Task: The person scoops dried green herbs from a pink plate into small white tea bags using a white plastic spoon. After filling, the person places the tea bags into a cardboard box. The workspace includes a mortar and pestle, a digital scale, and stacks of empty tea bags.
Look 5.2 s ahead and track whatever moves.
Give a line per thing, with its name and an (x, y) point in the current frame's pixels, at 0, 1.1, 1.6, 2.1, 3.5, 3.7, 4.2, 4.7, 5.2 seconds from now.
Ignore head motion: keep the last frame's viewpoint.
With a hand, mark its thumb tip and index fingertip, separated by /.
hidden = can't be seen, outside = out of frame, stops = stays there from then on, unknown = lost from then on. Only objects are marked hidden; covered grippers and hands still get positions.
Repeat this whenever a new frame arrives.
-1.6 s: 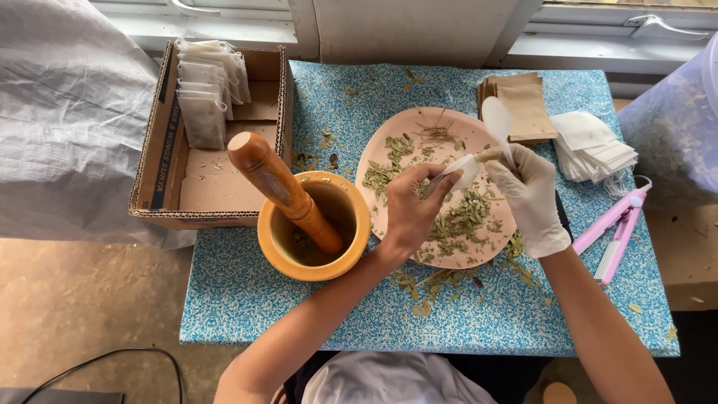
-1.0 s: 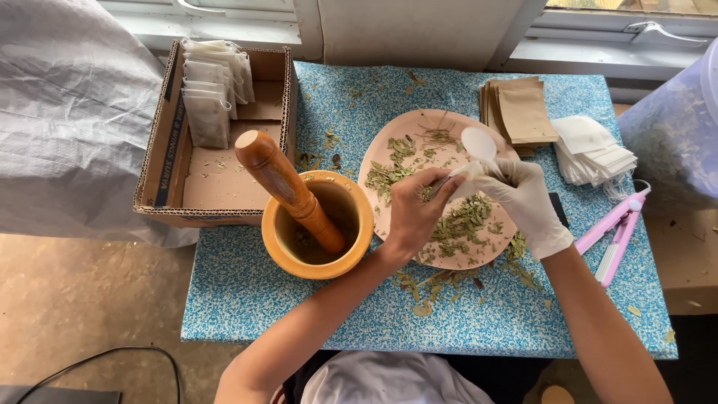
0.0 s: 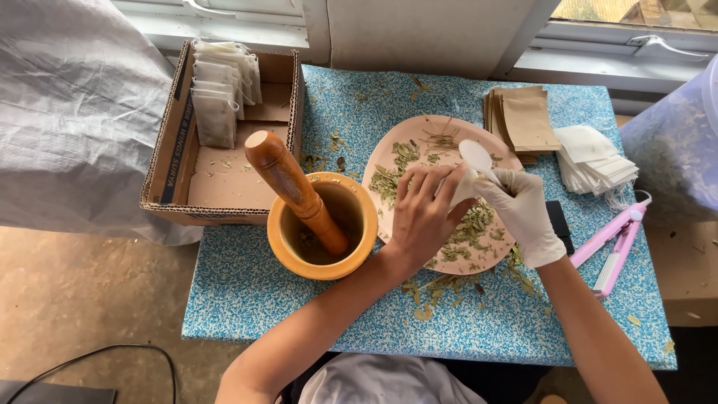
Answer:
white plastic spoon: (484, 167) (478, 174) (482, 179) (489, 174) (430, 129) (417, 143) (412, 137) (483, 160) (500, 182)
small white tea bag: (463, 185) (460, 187) (459, 187) (469, 192) (483, 208) (482, 208) (484, 203) (452, 171) (433, 185)
left hand: (477, 196)/(464, 169) (472, 195)/(463, 178) (474, 196)/(462, 174) (493, 207)/(476, 179) (492, 216)/(487, 192) (491, 218)/(488, 193) (496, 215)/(485, 186) (462, 183)/(442, 162) (444, 193)/(427, 177)
right hand: (471, 176)/(500, 208) (492, 173)/(490, 192) (469, 189)/(492, 205) (489, 182)/(494, 204) (445, 132)/(438, 124) (439, 142)/(435, 140) (432, 134)/(424, 131) (502, 162)/(487, 153) (536, 175)/(518, 178)

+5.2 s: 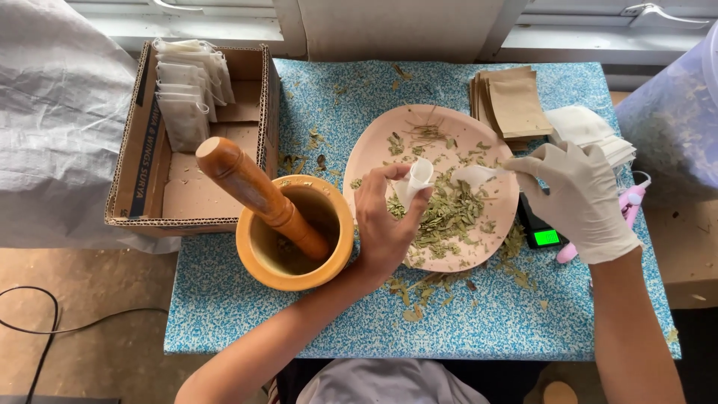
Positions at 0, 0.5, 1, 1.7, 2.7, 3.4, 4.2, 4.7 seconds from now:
white plastic spoon: (489, 173) (442, 205) (501, 163) (455, 170) (430, 181) (488, 171) (475, 180) (528, 173)
right hand: (527, 163)/(508, 168) (456, 195)/(454, 194) (534, 146)/(519, 150) (516, 133)/(488, 154) (499, 151)/(486, 194) (529, 177)/(523, 177) (503, 177)/(510, 169) (581, 154)/(567, 158)

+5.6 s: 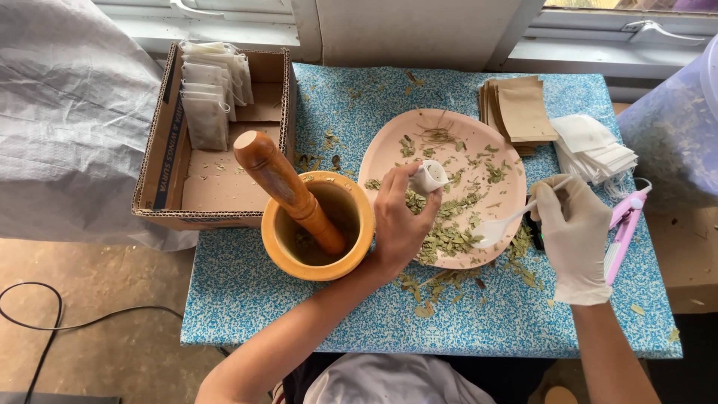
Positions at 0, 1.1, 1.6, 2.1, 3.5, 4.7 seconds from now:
white plastic spoon: (509, 220) (502, 197) (481, 191) (493, 209) (524, 177) (449, 180)
small white tea bag: (429, 177) (419, 173) (424, 173) (430, 177) (447, 191) (444, 191)
left hand: (436, 192)/(423, 169) (434, 182)/(414, 164) (432, 184)/(422, 164) (434, 187)/(429, 171) (457, 203)/(441, 181) (460, 198)/(439, 187)
right hand: (543, 187)/(532, 194) (539, 194)/(536, 188) (521, 193)/(514, 186) (537, 203)/(532, 199) (594, 170)/(574, 173) (493, 206)/(496, 190)

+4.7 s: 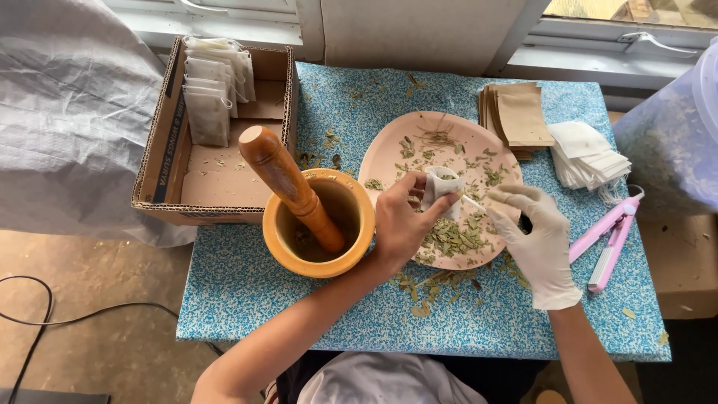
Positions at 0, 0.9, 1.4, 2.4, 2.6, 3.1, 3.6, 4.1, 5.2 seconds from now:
small white tea bag: (442, 192) (471, 197) (468, 202) (475, 201) (477, 200) (482, 201) (555, 197) (554, 203) (554, 203)
left hand: (458, 199)/(438, 188) (458, 196)/(465, 195) (455, 190)/(462, 188) (476, 218)/(470, 206) (470, 218)/(465, 209) (476, 211)/(470, 207) (538, 196)/(524, 198) (531, 192)/(532, 174) (524, 195)/(527, 183)
right hand: (490, 208)/(494, 192) (486, 197)/(490, 192) (487, 197)/(493, 191) (504, 193)/(506, 190) (494, 192)/(505, 180) (507, 195)/(515, 187) (586, 190)/(586, 189) (595, 200)/(596, 199) (582, 204)/(595, 190)

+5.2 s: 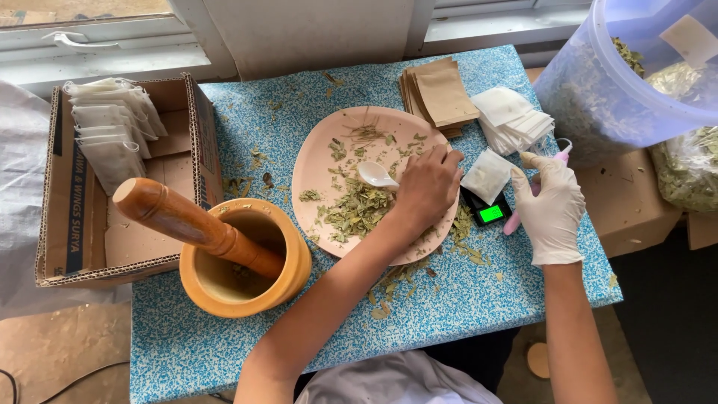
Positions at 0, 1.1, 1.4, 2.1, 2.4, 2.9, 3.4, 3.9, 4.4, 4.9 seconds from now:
small white tea bag: (487, 176) (486, 177) (488, 177) (479, 152) (466, 155) (463, 150) (469, 159) (479, 162) (472, 152) (325, 104)
left hand: (460, 174)/(461, 161) (459, 173)/(460, 158) (461, 169)/(464, 161) (487, 157)/(476, 161) (477, 149)/(472, 154) (475, 153)/(469, 153) (472, 151)/(475, 162) (484, 164)/(475, 168) (462, 137)/(464, 143) (283, 118)/(307, 106)
right hand: (515, 171)/(525, 155) (505, 176)/(511, 157) (500, 173)/(506, 158) (496, 154)/(513, 133) (487, 146)/(493, 136) (491, 145)/(487, 129) (495, 145)/(481, 140) (495, 145)/(497, 147) (470, 153)/(478, 148) (338, 108)/(344, 105)

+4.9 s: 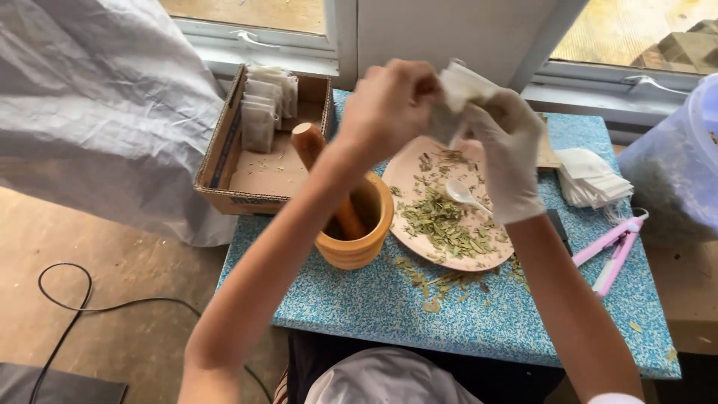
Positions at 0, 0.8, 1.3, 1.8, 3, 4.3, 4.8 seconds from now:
small white tea bag: (460, 101) (256, 119) (256, 124) (251, 123) (253, 122) (254, 114) hidden
left hand: (423, 106)/(442, 102) (242, 107)/(236, 95) (261, 155)/(261, 157) (264, 157)/(263, 158) (269, 162)/(263, 154) (266, 131)/(261, 120) (285, 115)/(295, 111)
right hand: (463, 110)/(468, 108) (264, 107)/(266, 107) (263, 122)/(253, 109) (260, 126)/(269, 135) (273, 142)/(263, 136) (290, 100)/(276, 112) (417, 168)/(395, 171)

